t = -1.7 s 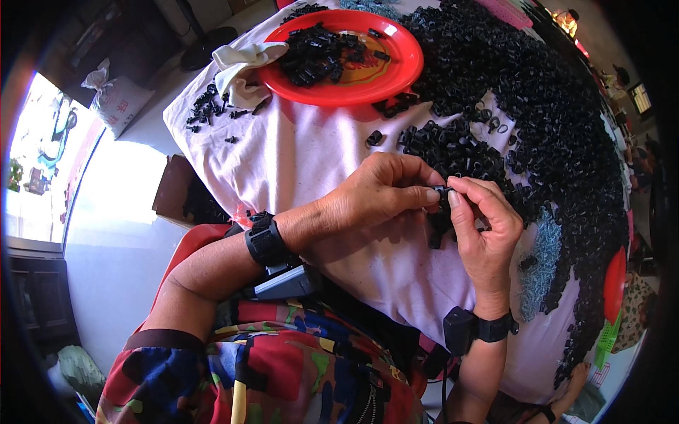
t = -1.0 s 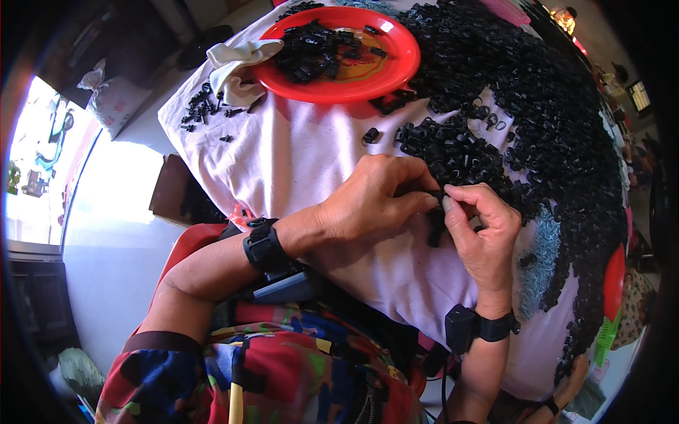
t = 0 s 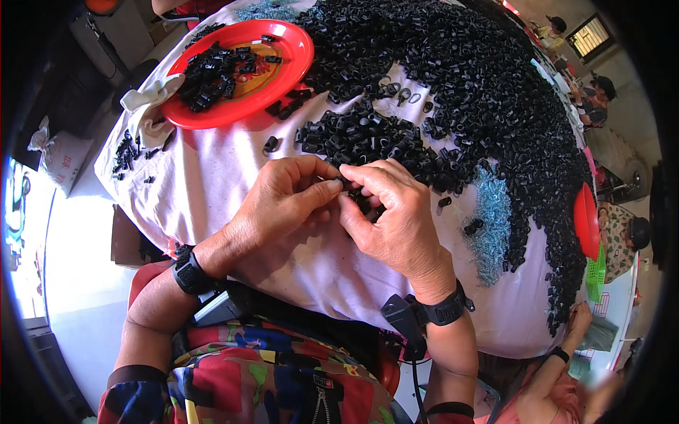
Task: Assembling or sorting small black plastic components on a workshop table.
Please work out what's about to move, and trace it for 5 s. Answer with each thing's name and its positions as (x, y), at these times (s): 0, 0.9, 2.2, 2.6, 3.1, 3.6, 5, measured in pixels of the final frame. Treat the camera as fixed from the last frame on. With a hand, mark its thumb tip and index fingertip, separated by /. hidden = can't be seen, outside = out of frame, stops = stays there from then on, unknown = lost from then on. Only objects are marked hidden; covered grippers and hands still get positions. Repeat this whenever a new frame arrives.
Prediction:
small black plastic clip: (345, 183) (357, 183) (354, 190) (355, 178) (356, 172) (357, 178) (360, 182)
left hand: (339, 184)/(341, 188) (352, 185)/(358, 191) (349, 199)/(349, 198) (352, 183)/(353, 188) (350, 179)/(356, 183) (348, 174)/(358, 191) (352, 179)/(354, 193)
right hand: (346, 197)/(347, 173) (369, 180)/(358, 166) (366, 192)/(359, 181) (359, 198)/(350, 165) (350, 198)/(346, 157) stops

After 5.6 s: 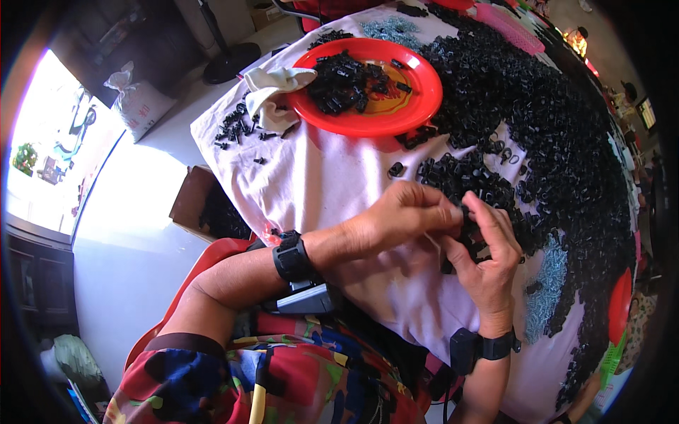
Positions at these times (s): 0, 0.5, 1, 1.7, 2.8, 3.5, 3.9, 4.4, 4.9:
small black plastic clip: (396, 169) (396, 169) (396, 169) (396, 169) (396, 169) (396, 162) (420, 185) (454, 221) (455, 226)
left hand: (457, 210)/(456, 224) (421, 152)/(424, 158) (430, 217)/(428, 209) (415, 194)/(416, 186) (458, 242)/(448, 239) (400, 177)/(400, 159) (414, 181)/(410, 168) (446, 210)/(457, 212) (444, 222)/(453, 222)
right hand: (455, 230)/(470, 195) (518, 219)/(521, 232) (541, 249)/(545, 257) (528, 259)/(531, 258) (465, 250)/(469, 246) (472, 231)/(474, 229) (467, 233)/(470, 230) stops

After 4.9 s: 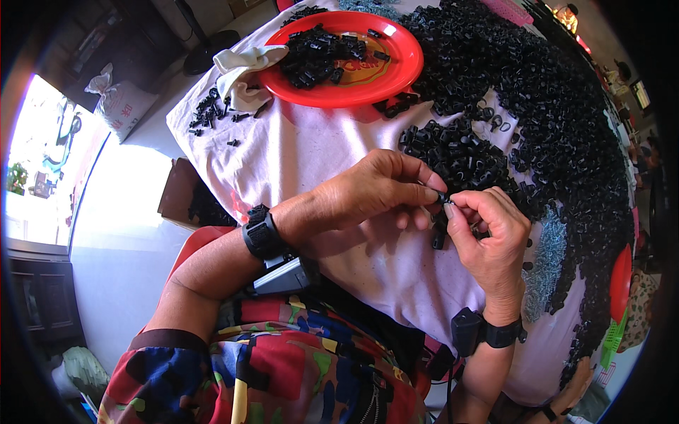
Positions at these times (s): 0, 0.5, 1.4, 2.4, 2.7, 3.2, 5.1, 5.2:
small black plastic clip: (443, 198) (446, 193) (441, 185) (441, 200) (441, 198) (443, 190) hidden hidden
left hand: (432, 195)/(442, 195) (430, 186)/(441, 188) (432, 182)/(439, 182) (436, 204)/(438, 199) (435, 206)/(435, 201) (442, 195)/(442, 195) (442, 165)/(451, 189) (437, 150)/(450, 174)
right hand: (453, 208)/(456, 202) (461, 203)/(456, 181) (450, 193)/(451, 174) (453, 207)/(453, 195) (451, 205)/(451, 194) (448, 205)/(452, 178) (448, 201)/(465, 169) (453, 199)/(470, 169)

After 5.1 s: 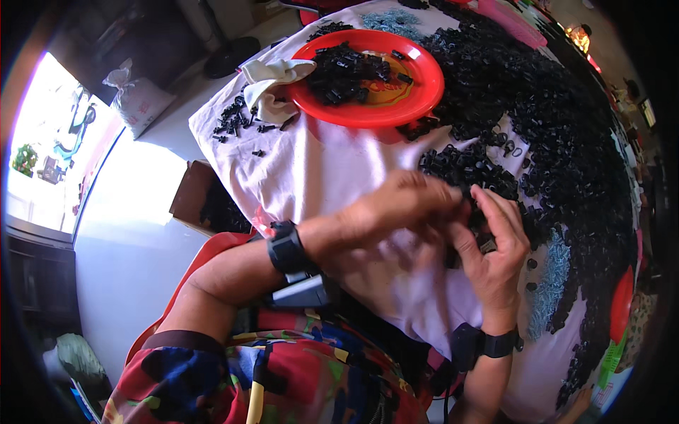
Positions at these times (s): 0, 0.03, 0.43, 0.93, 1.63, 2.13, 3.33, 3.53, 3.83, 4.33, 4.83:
small black plastic clip: hidden hidden hidden hidden hidden (455, 219) (465, 213) (461, 214) (441, 164) (423, 170) (436, 196)
left hand: (457, 186)/(464, 208) (454, 172)/(463, 194) (406, 95)/(415, 104) (439, 214)/(447, 202) (442, 242)/(450, 231) (444, 225)/(456, 214) (455, 216)/(461, 208) (454, 217)/(460, 211) (435, 168)/(442, 161) (420, 174)/(423, 171) (433, 201)/(436, 199)
right hand: (461, 220)/(478, 190) (465, 218)/(483, 190) (518, 209)/(522, 228) (506, 243)/(508, 246) (488, 236)/(495, 237) (478, 227)/(482, 223) (477, 223)/(472, 200) (474, 222)/(469, 203) (458, 224)/(453, 207) (470, 219)/(470, 206) (462, 218)/(461, 206)

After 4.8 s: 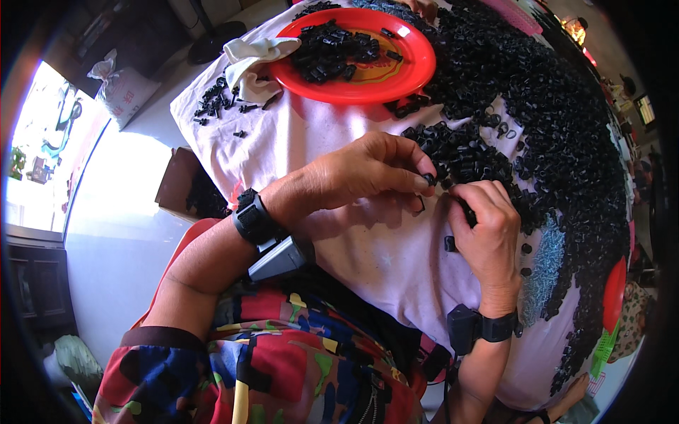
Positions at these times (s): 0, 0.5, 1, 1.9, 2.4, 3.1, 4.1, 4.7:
small black plastic clip: (429, 179) (444, 191) (448, 196) (443, 206) (445, 207) (447, 203) (445, 203) (446, 189)
left hand: (427, 185)/(429, 183) (441, 195)/(446, 192) (443, 200)/(446, 195) (433, 212)/(434, 207) (437, 211)/(437, 205) (440, 210)/(439, 206) (442, 211)/(438, 211) (446, 199)/(442, 202)
right hand: (455, 203)/(455, 190) (460, 198)/(456, 181) (463, 200)/(457, 186) (453, 212)/(452, 201) (455, 209)/(456, 202) (456, 212)/(457, 199) (453, 211)/(454, 202) (441, 217)/(452, 185)

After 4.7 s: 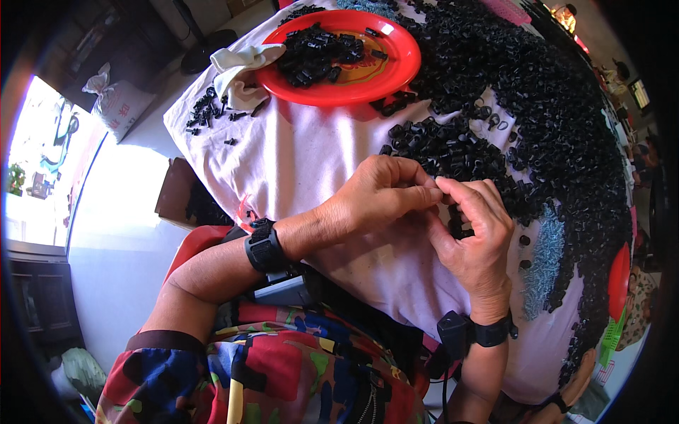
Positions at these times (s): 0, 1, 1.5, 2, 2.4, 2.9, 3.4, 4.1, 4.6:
small black plastic clip: (436, 184) (440, 201) (443, 190) (449, 194) (444, 189) hidden hidden hidden hidden
left hand: (437, 194)/(434, 198) (436, 206)/(434, 219) (436, 188)/(437, 212) (444, 189)/(445, 207) (445, 189)/(446, 212) (327, 32)/(345, 42) (398, 180)/(407, 163) (393, 160)/(398, 143) (405, 184)/(410, 172)
right hand: (433, 213)/(441, 180) (436, 214)/(439, 184) (438, 202)/(445, 176) (441, 205)/(450, 169) (444, 206)/(448, 178) (454, 196)/(456, 186) (504, 201)/(506, 211) (522, 243)/(529, 242) (503, 209)/(499, 202)

